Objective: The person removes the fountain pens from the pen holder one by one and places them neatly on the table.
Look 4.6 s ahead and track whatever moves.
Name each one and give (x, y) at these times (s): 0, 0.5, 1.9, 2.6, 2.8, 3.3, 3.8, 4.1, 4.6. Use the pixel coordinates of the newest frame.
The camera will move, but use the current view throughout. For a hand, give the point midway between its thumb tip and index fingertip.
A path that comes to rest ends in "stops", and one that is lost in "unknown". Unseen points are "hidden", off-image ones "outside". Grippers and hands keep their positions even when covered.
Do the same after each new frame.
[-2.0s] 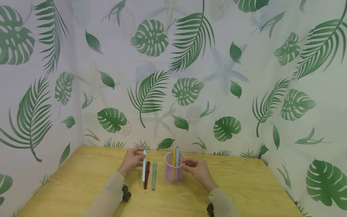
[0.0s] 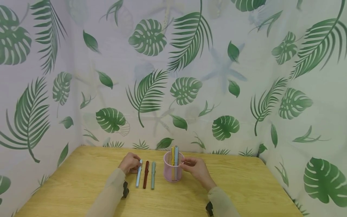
left hand: (150, 158) (150, 158) (154, 146) (161, 142) (163, 142) (168, 142) (171, 143) (174, 143) (179, 142)

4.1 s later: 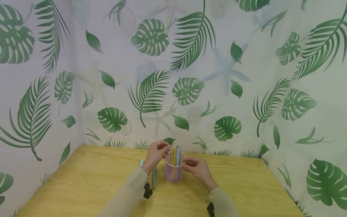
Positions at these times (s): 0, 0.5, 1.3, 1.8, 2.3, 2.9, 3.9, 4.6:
light blue fountain pen: (178, 163) (178, 163) (178, 163) (178, 165) (177, 165) (177, 163) (170, 154) (165, 150)
left hand: (176, 143) (180, 142) (184, 146) (185, 147) (184, 147) (184, 146) (175, 137) (167, 132)

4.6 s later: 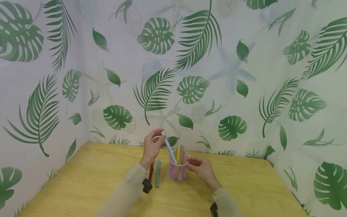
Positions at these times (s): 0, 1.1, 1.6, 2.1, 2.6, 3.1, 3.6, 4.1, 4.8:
light blue fountain pen: (169, 148) (161, 153) (156, 157) (151, 155) (145, 157) (142, 159) (140, 166) (139, 168) (139, 170)
left hand: (172, 131) (166, 134) (162, 138) (158, 138) (153, 140) (151, 141) (150, 148) (149, 151) (150, 155)

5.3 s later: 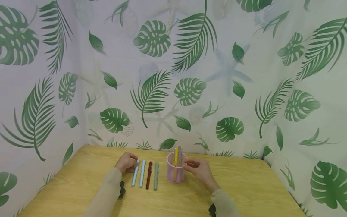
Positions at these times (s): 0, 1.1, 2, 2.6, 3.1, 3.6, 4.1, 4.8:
grayish-beige fountain pen: (179, 163) (179, 163) (179, 163) (179, 163) (179, 163) (179, 163) (181, 161) (180, 155)
left hand: (147, 157) (148, 152) (161, 148) (170, 147) (178, 144) (185, 143) (187, 145) (185, 138)

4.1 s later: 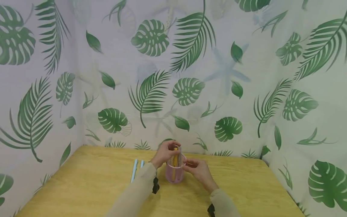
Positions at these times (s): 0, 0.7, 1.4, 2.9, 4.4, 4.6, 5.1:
grayish-beige fountain pen: (179, 162) (179, 155) (172, 150) (160, 151) (145, 155) (143, 155) (141, 156)
left hand: (186, 145) (184, 138) (175, 132) (161, 131) (151, 137) (150, 138) (148, 139)

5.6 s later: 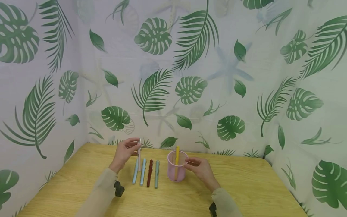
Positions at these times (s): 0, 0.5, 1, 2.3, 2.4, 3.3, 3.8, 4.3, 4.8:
grayish-beige fountain pen: (139, 156) (139, 158) (136, 161) (131, 169) stops
left hand: (148, 139) (149, 143) (146, 145) (143, 154) (143, 154) (141, 156) (141, 156) (141, 156) (141, 151)

